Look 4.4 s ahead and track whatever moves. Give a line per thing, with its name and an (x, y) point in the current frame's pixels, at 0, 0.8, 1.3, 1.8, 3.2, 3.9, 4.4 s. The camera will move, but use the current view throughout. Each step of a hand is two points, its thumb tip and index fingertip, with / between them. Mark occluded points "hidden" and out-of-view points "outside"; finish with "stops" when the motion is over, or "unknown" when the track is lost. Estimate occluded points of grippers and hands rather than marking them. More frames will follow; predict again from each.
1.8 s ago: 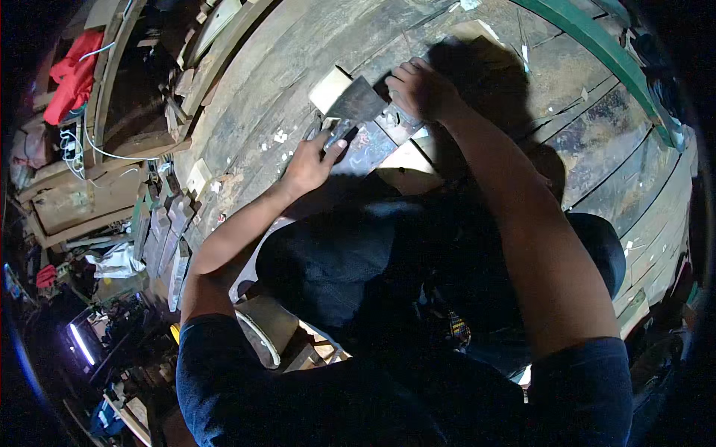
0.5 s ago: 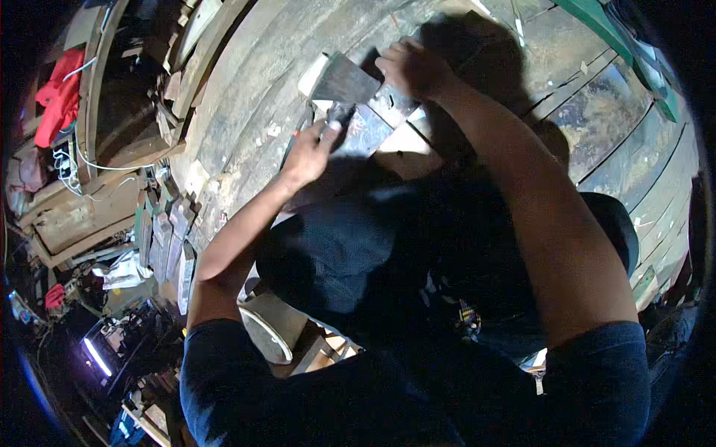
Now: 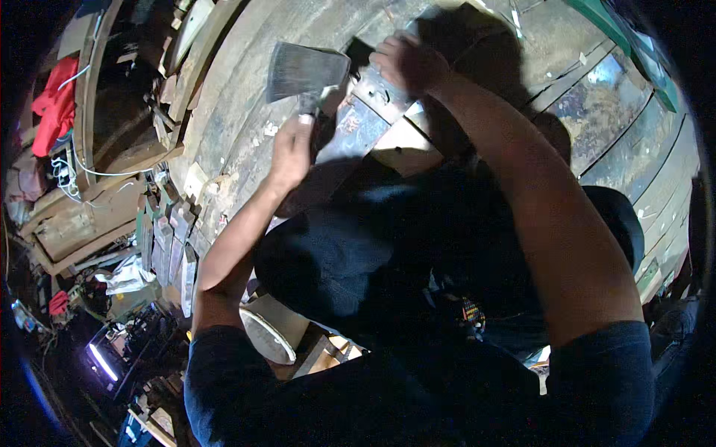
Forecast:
steel hatchet: (307, 87) (331, 92) (309, 90) (323, 97) (326, 101) (332, 97) (311, 71)
left hand: (306, 116)/(311, 132) (326, 124)/(323, 128) (307, 118)/(312, 144) (322, 126)/(321, 136) (314, 110)/(318, 137) (324, 113)/(320, 141) (308, 93)/(311, 121)

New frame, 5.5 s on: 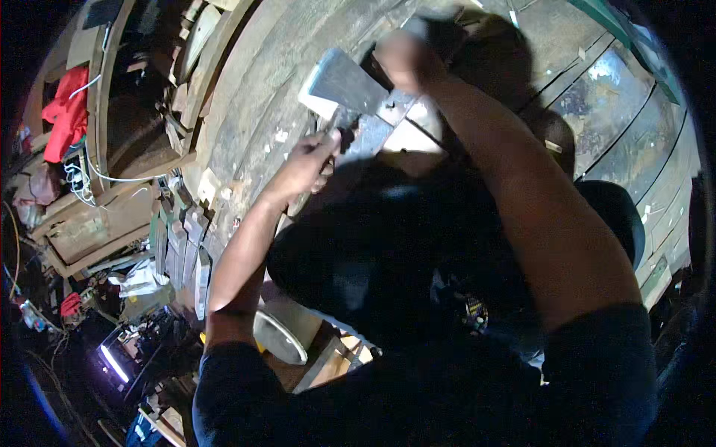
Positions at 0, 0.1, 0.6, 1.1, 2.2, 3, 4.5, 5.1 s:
steel hatchet: (343, 106) (303, 97) (245, 160) (286, 145) (279, 143) (230, 86) (332, 106) (346, 108)
left hand: (337, 133)/(335, 156) (304, 125)/(311, 149) (254, 143)/(261, 156) (280, 118)/(283, 133) (279, 120)/(284, 131) (253, 101)/(262, 117) (330, 128)/(321, 137) (344, 129)/(329, 137)
right hand: (385, 66)/(382, 58) (385, 66)/(382, 57) (396, 44)/(395, 29) (470, 27)/(467, 36) (397, 121)/(396, 112) (417, 111)/(412, 79) (417, 114)/(412, 89) (423, 116)/(411, 87)

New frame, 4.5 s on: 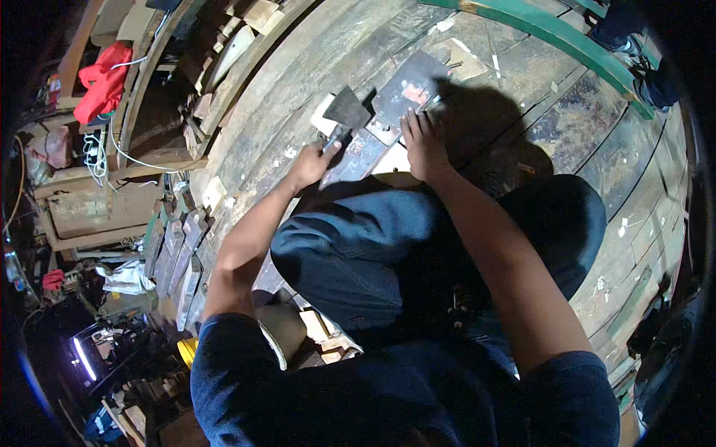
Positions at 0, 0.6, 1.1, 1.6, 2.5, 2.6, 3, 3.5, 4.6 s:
steel hatchet: (341, 126) (352, 131) (337, 98) (352, 115) (365, 138) (366, 140) (373, 148) (362, 118) (375, 158)
left hand: (337, 144)/(328, 153) (349, 146)/(335, 155) (339, 124)/(330, 132) (351, 138)/(338, 132) (355, 154)/(340, 145) (356, 155)/(341, 147) (358, 164)/(344, 156) (354, 145)/(340, 139) (346, 166)/(336, 157)
right hand: (411, 138)/(408, 117) (416, 142)/(407, 116) (423, 106)/(430, 95) (424, 110)/(426, 102) (409, 97)/(408, 93) (407, 99)/(406, 94) (403, 104)/(402, 97) (406, 102)/(406, 98) (400, 102)/(401, 97)

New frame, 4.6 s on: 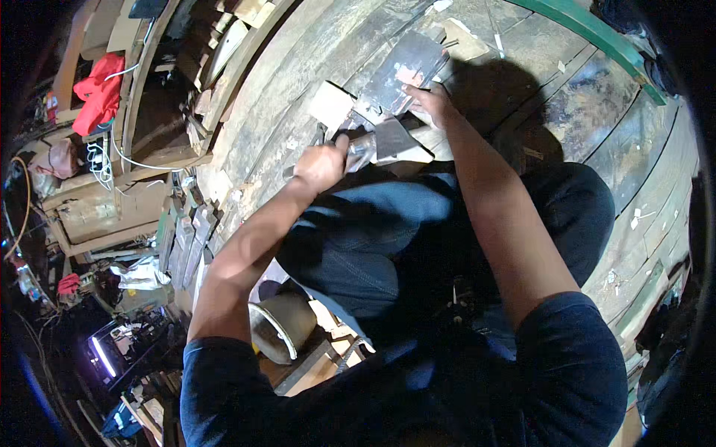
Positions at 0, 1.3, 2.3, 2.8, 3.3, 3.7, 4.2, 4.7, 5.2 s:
steel hatchet: (378, 145) (365, 130) (264, 98) (462, 105) (426, 157) (457, 135) (470, 134) (419, 139) (425, 125)
pincers with black and orange handles: (317, 136) (317, 136) (317, 136) (317, 136) (317, 136) (317, 136) (333, 137) (316, 139) (308, 132)
left hand: (348, 155)/(338, 146) (349, 150)/(336, 142) (327, 124)/(321, 127) (452, 164)/(426, 125) (302, 151)/(297, 153) (331, 162)/(318, 164) (326, 164)/(325, 155) (316, 154)/(314, 154) (298, 155)/(303, 150)
right hand: (402, 86)/(404, 81) (405, 85)/(406, 79) (372, 74)/(371, 94) (440, 125)/(439, 123) (453, 173)/(430, 149) (466, 146)/(456, 147) (468, 154)/(461, 149) (436, 164)/(429, 167) (409, 144)/(413, 149)

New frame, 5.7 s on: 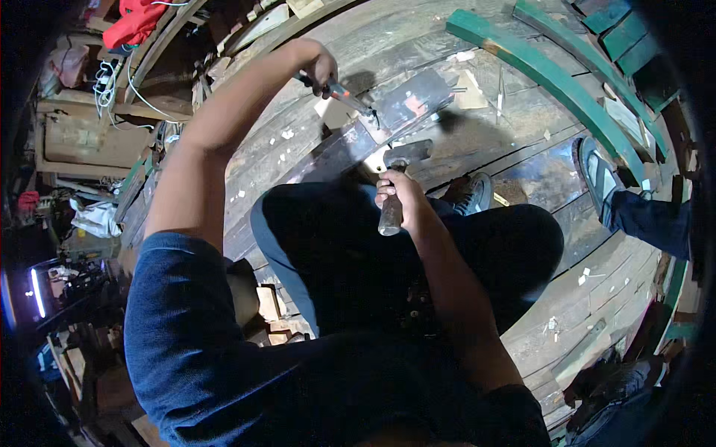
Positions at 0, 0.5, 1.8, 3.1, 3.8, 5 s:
steel hatchet: (399, 165) (385, 162) (378, 148) (370, 135) (411, 98) (411, 101)
pincers with black and orange handles: (343, 96) (345, 95) (346, 103) hidden (351, 117) (357, 122)
left hand: (314, 98)/(324, 99) (324, 85)/(323, 92) (313, 96)/(315, 90) (320, 117)/(316, 113) (319, 110)/(325, 106) (324, 116)/(315, 114)
right hand: (383, 173)/(389, 177) (370, 170)/(377, 173) (367, 147)/(368, 156) (339, 144)/(338, 147) (409, 127)/(418, 126) (408, 123)/(413, 127)

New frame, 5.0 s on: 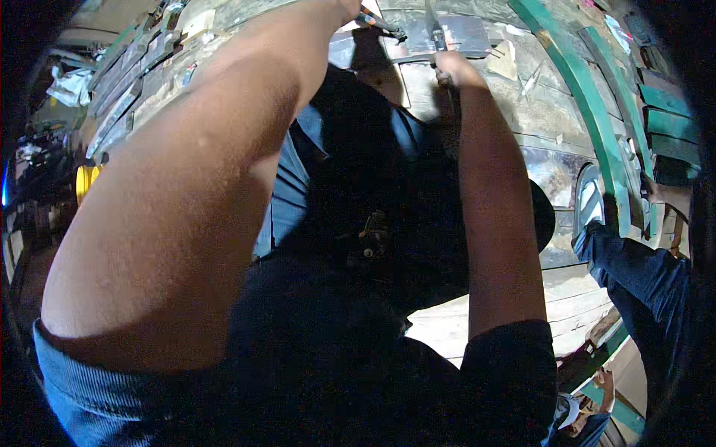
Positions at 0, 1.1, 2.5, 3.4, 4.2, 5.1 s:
steel hatchet: (439, 39) (445, 43) (442, 26) (301, 1) outside outside
pincers with black and orange handles: (379, 25) (365, 19) (228, 45) (228, 45) (228, 45) hidden
left hand: (346, 9)/(336, 5) (334, 22)/(336, 24) (421, 80)/(419, 79) outside/(328, 1) outside outside
right hand: (426, 57)/(429, 63) (436, 63)/(439, 70) (451, 36)/(442, 47) (488, 136)/(500, 129) (377, 111)/(380, 99) (454, 28)/(468, 23)

